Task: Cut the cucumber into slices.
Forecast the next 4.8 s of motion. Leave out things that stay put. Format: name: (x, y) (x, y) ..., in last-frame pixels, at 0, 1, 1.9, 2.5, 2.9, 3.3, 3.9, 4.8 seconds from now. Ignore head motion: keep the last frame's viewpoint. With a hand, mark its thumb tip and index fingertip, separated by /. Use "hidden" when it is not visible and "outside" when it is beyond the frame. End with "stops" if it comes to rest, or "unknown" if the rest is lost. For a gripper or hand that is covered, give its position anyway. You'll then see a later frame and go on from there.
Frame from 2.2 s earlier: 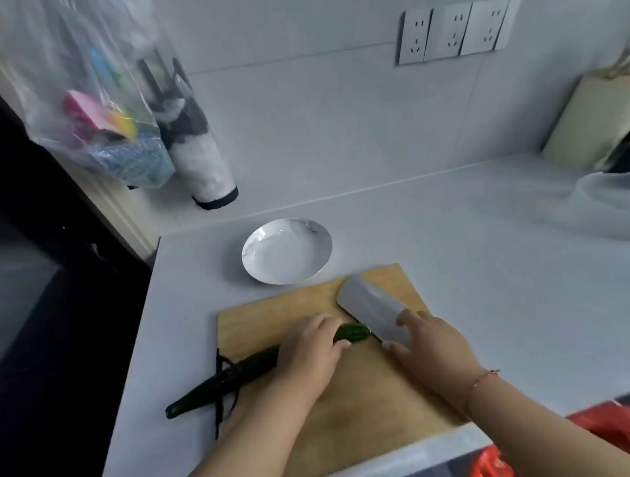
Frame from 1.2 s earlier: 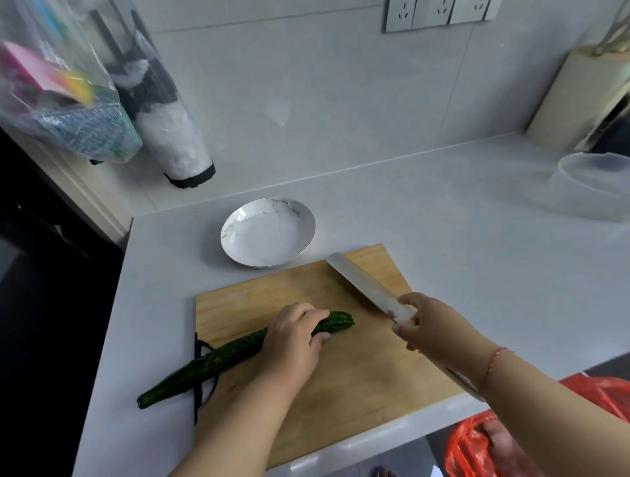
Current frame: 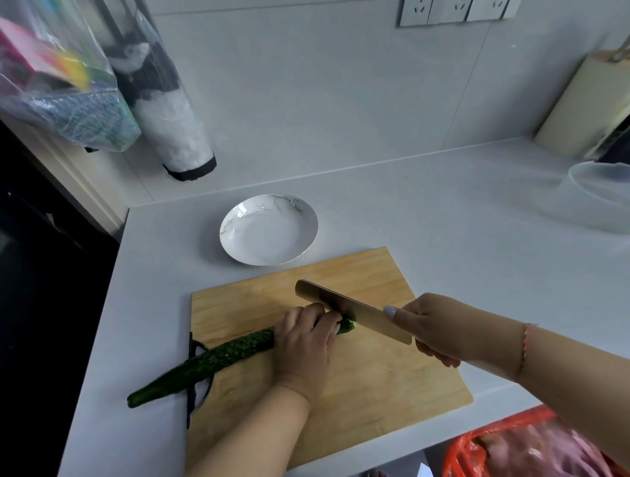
steel cleaver: (364, 315) (364, 317) (360, 316) (348, 316) (360, 318) (354, 317) (338, 313) (352, 317)
left hand: (333, 321)/(338, 316) (333, 321)/(337, 316) (333, 320)/(335, 318) (334, 321)/(334, 321) (334, 320)/(334, 320) (334, 320)/(334, 320) (326, 329)/(330, 319) (321, 325)/(328, 317)
right hand: (382, 307)/(397, 340) (383, 312)/(397, 347) (379, 311)/(395, 346) (363, 313)/(390, 346) (381, 313)/(396, 349) (374, 313)/(390, 347) (353, 309)/(381, 336) (369, 313)/(398, 349)

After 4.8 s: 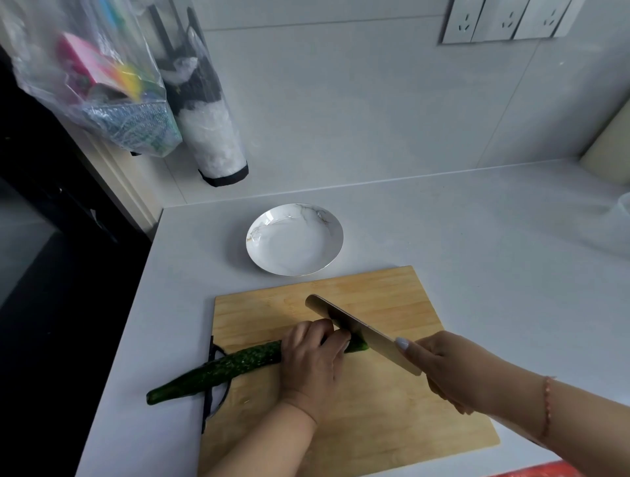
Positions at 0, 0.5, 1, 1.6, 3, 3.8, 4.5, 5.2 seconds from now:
steel cleaver: (374, 339) (359, 335) (371, 336) (372, 339) (366, 338) (369, 341) (354, 338) (358, 337)
right hand: (393, 337)/(421, 377) (376, 331)/(405, 369) (392, 334)/(414, 374) (394, 334)/(419, 376) (388, 336)/(410, 380) (393, 334)/(418, 380) (371, 335)/(392, 375) (379, 334)/(401, 374)

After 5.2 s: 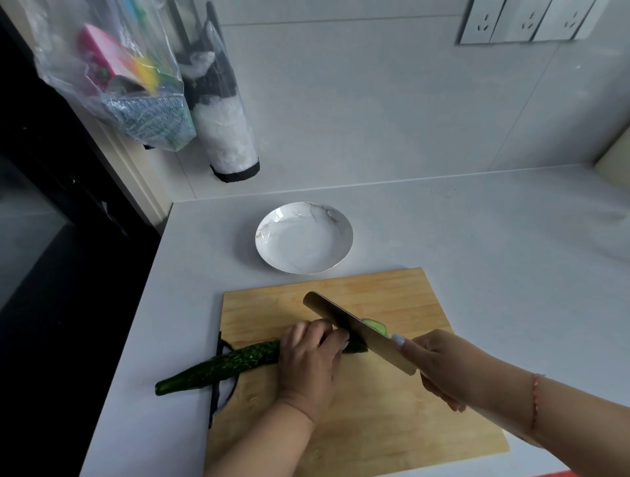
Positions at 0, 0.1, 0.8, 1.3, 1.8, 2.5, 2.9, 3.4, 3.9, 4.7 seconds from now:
right hand: (391, 336)/(412, 377) (396, 336)/(421, 379) (388, 338)/(407, 381) (392, 340)/(414, 383) (397, 339)/(419, 384) (387, 340)/(405, 382) (395, 341)/(417, 388) (379, 338)/(399, 379) (394, 344)/(417, 389) (377, 340)/(400, 383)

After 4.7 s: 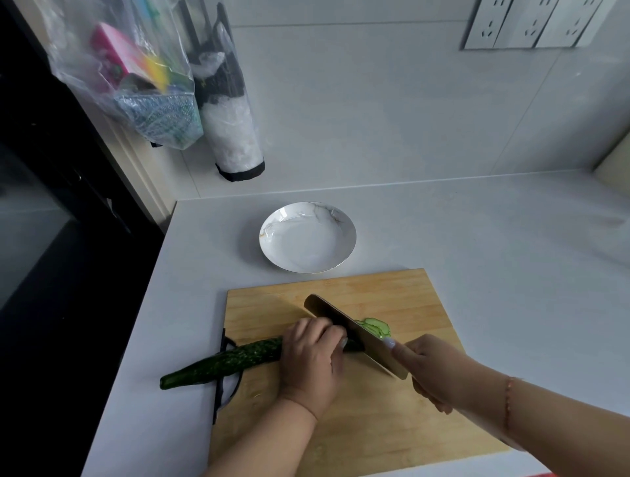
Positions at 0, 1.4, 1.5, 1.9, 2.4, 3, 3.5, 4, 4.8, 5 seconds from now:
steel cleaver: (365, 340) (362, 343) (361, 342) (363, 342) (371, 344) (357, 341) (365, 344) (371, 346) (376, 323) (372, 327)
right hand: (382, 338)/(403, 381) (377, 342)/(395, 387) (375, 342)/(394, 386) (380, 341)/(399, 385) (391, 342)/(412, 391) (371, 340)/(392, 384) (383, 342)/(401, 383) (390, 344)/(412, 391) (397, 320)/(414, 366) (394, 324)/(414, 370)

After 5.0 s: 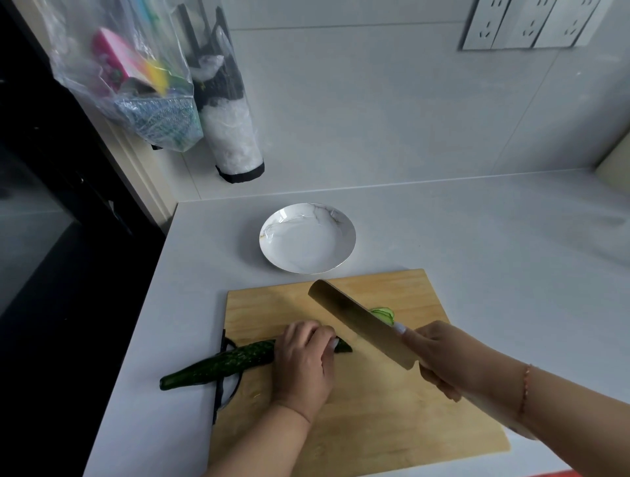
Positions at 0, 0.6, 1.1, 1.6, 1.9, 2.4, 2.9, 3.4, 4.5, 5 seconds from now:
steel cleaver: (370, 328) (362, 341) (350, 341) (350, 342) (357, 341) (368, 347) (358, 343) stops
left hand: (329, 338)/(332, 339) (331, 338)/(334, 338) (329, 339)/(331, 339) (325, 340)/(330, 340) (326, 338)/(329, 340) (327, 338)/(331, 338) (326, 339)/(330, 340) (316, 339)/(323, 338) (317, 350)/(326, 336) (317, 343)/(324, 334)
right hand: (393, 324)/(413, 370) (383, 339)/(407, 383) (363, 340)/(391, 376) (364, 341)/(393, 378) (376, 338)/(401, 379) (387, 343)/(414, 386) (373, 343)/(400, 387) (368, 339)/(396, 380) (367, 339)/(393, 381) (374, 342)/(401, 383)

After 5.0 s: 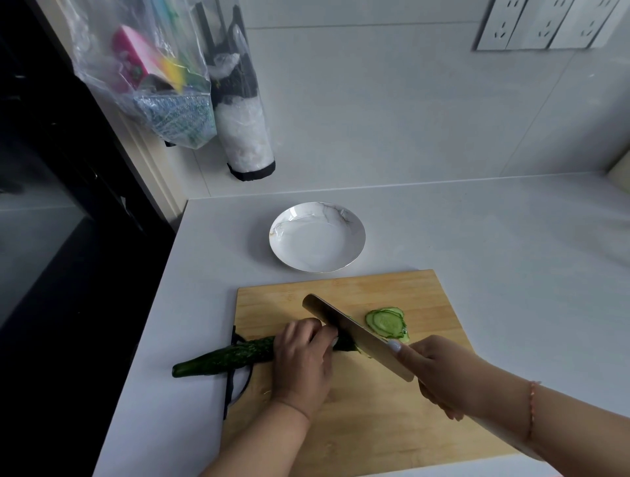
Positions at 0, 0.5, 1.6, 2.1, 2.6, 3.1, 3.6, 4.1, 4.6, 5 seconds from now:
steel cleaver: (367, 341) (372, 344) (374, 346) (366, 344) (355, 342) (373, 333) (366, 346) (352, 341) (351, 341) (365, 349)
left hand: (327, 341)/(335, 332) (330, 337)/(334, 334) (327, 338)/(333, 336) (324, 339)/(331, 335) (318, 333)/(322, 335) stops
right hand: (386, 341)/(413, 383) (392, 341)/(419, 387) (394, 343)/(420, 386) (385, 343)/(410, 387) (372, 341)/(398, 381) (393, 332)/(413, 376) (388, 346)/(408, 388) (367, 337)/(397, 380) (365, 339)/(393, 380) (386, 348)/(413, 391)

